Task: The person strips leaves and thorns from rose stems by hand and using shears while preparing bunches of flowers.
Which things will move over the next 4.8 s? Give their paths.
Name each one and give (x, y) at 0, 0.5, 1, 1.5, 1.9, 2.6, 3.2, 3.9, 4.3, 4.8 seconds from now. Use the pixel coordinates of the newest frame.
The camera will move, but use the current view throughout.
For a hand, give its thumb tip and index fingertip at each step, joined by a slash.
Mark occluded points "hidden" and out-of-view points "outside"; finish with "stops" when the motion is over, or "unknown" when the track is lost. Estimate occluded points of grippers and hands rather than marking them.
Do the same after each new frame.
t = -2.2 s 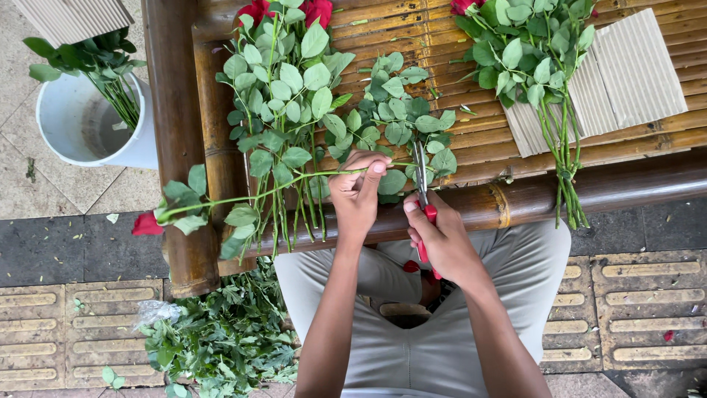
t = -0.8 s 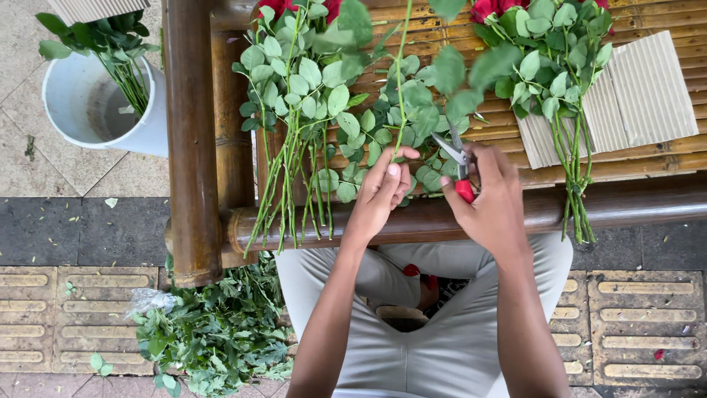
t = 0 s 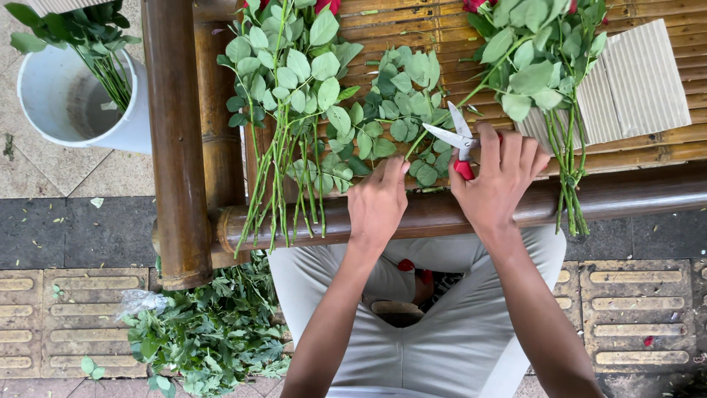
red-handled pruning shears: (466, 150) (479, 148) (485, 145) (493, 151) (487, 148) (481, 131) stops
long-stemmed red rose: (486, 80) (489, 80) (499, 86) (505, 87) (501, 80) (306, 63) (428, 168) (417, 247) (414, 261) (402, 262)
left hand: (406, 165)/(402, 162) (406, 167)/(402, 166) (413, 176)/(409, 174) (402, 169)/(397, 169) (405, 171)/(400, 170) (285, 160)/(298, 157) (372, 286)/(383, 307) (338, 309)/(348, 300) (410, 267)/(404, 261) (410, 241)/(409, 239)
right hand: (461, 148)/(479, 127) (462, 138)/(487, 127) (464, 129)/(495, 121) (472, 140)/(505, 128) (468, 137)/(496, 128) (460, 146)/(490, 123) (486, 160)/(460, 144) (437, 240)/(428, 211) (420, 242)/(415, 242) (455, 220)/(445, 221)

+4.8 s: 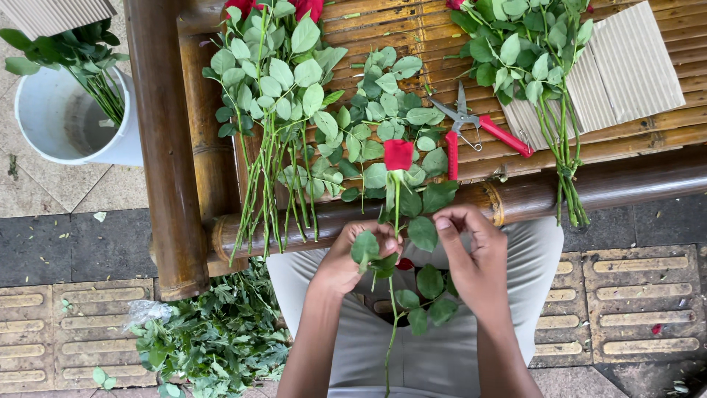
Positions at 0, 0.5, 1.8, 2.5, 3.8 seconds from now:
long-stemmed red rose: (394, 260) (371, 253) (328, 197) (259, 98) (253, 104)
left hand: (401, 239)/(399, 238) (379, 264)/(383, 265) (324, 204)/(336, 205) (251, 41)/(254, 43) (397, 157)/(399, 146)
right hand: (443, 216)/(433, 218) (465, 201)/(458, 202) (445, 192)/(438, 193) (437, 195)/(433, 194) (560, 170)/(556, 167)

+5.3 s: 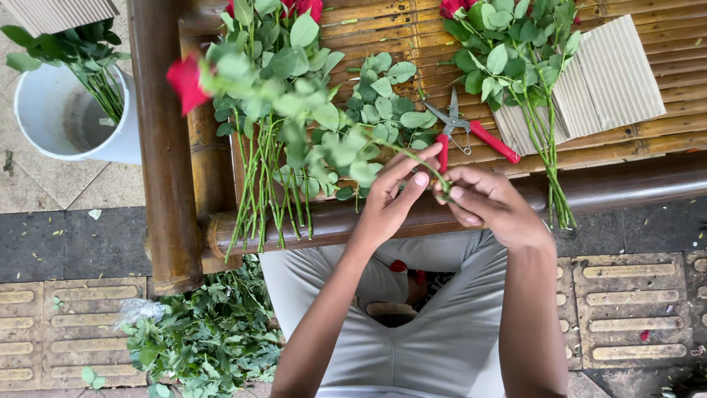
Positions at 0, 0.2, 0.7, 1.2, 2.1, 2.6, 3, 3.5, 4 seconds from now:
red-handled pruning shears: (457, 129) (457, 129) (457, 129) (457, 129) (487, 192) (414, 216) (409, 214) (483, 192) (458, 186)
long-stemmed red rose: (315, 119) (265, 167) (294, 178) (291, 168) (301, 183) (311, 182) (311, 181) (297, 93) (380, 78)
left hand: (424, 176)/(440, 148) (393, 169)/(408, 168) (363, 162)/(375, 162) (348, 147)/(360, 146) (357, 154)/(372, 152) (373, 161)/(387, 161) (383, 164)/(397, 169) (383, 172)/(392, 192) (385, 166)/(399, 165)
right hand: (452, 192)/(434, 190) (427, 180)/(409, 188) (447, 165)/(436, 172) (432, 170)/(480, 128) (496, 215)/(452, 189) (421, 240)/(387, 223) (402, 226)/(382, 221) (455, 198)/(449, 195) (427, 207)/(432, 180)

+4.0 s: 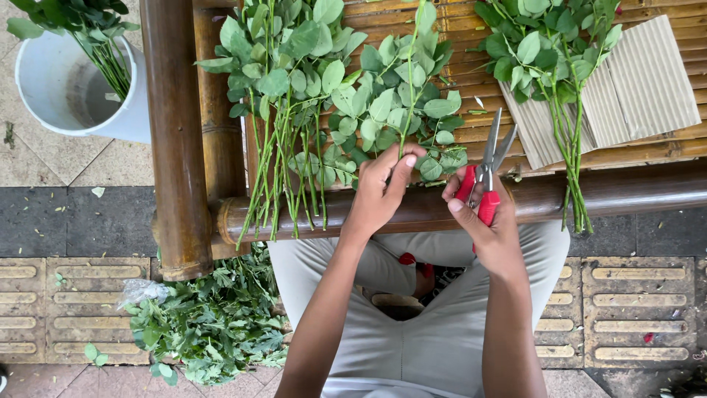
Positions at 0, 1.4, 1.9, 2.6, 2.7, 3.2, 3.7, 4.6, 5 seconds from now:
red-handled pruning shears: (485, 181) (473, 155) (473, 162) (507, 177) (507, 176) (490, 169) (494, 172) (505, 164) (498, 163)
long-stemmed red rose: (412, 61) (473, 63) (473, 62) (489, 65) (488, 70) (506, 76) (530, 92) (513, 81) (516, 84)
left hand: (410, 157)/(426, 156) (402, 158)/(403, 171) (414, 164)/(411, 169) (419, 169)/(413, 169) (414, 168)/(413, 168) (401, 170)/(411, 177) (408, 175)/(416, 182) (393, 164)/(408, 182) (390, 161)/(398, 185)
right hand: (451, 202)/(457, 173) (456, 159)/(492, 138) (448, 171)/(494, 146) (484, 173)/(520, 163) (478, 173)/(525, 161) (469, 167)/(519, 153) (482, 168)/(525, 160) (503, 159)/(535, 143) (490, 154)/(528, 144)

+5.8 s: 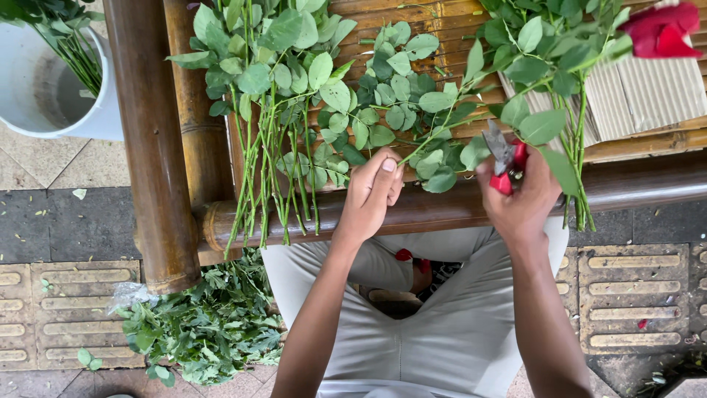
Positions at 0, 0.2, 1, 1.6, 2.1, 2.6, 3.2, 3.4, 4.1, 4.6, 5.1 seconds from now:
red-handled pruning shears: (505, 161) (495, 193) (448, 224) (461, 216) (496, 205) (481, 223) (504, 171) (506, 160) (526, 157) (521, 143) (536, 142)
long-stemmed red rose: (536, 86) (450, 52) (502, 73) (563, 114) (422, 58) (443, 39) (534, 71) (526, 74) (502, 59) (531, 69) (533, 58)
left hand: (390, 161)/(400, 183) (383, 157)/(396, 172) (401, 170)/(408, 176) (419, 179)/(425, 192) (367, 151)/(379, 169) (393, 166)/(400, 168) (405, 170)/(400, 181) (405, 174)/(400, 184) (405, 171)/(399, 185) (413, 178)/(403, 190) (411, 177)/(404, 192)
right hand: (487, 160)/(506, 164) (470, 212)/(474, 166) (471, 231)/(414, 235) (481, 213)/(434, 240) (493, 218)/(468, 199) (462, 253)/(462, 204) (475, 177)/(517, 153) (482, 159)/(526, 143) (489, 163)/(545, 138) (487, 153)/(540, 123) (494, 149)/(556, 121)

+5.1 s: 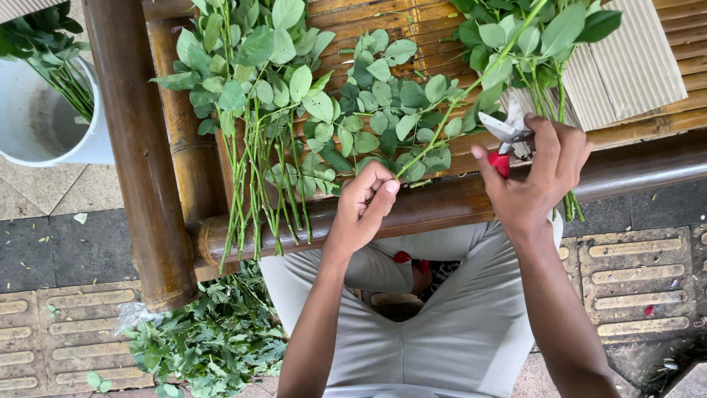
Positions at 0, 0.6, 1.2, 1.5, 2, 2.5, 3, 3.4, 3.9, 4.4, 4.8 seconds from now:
red-handled pruning shears: (511, 140) (530, 136) (540, 141) (470, 124) (494, 128) (525, 144) (530, 150) (535, 148) (537, 143) (472, 129) (471, 132)
long-stemmed red rose: (499, 61) (541, 89) (469, 53) (455, 46) (412, 66) (398, 53) (354, 64) (223, 40) (201, 37) (403, 129) (444, 212)
left hand: (394, 182)/(389, 198) (408, 193)/(407, 200) (385, 175)/(396, 186) (376, 169)/(387, 181) (347, 164)/(362, 183) (361, 167)/(376, 179) (321, 174)/(345, 181) (205, 147)/(233, 159) (195, 155)/(226, 166) (363, 249)/(379, 246) (392, 303)/(399, 281)
right hand: (472, 150)/(529, 119) (542, 132)/(551, 118) (510, 140)/(530, 121) (448, 146)/(488, 109) (470, 147)/(503, 115) (509, 148)/(527, 121) (511, 154)/(527, 127) (516, 154)/(532, 128) (520, 150)/(533, 124) (450, 159)/(458, 107) (451, 199)/(435, 199)

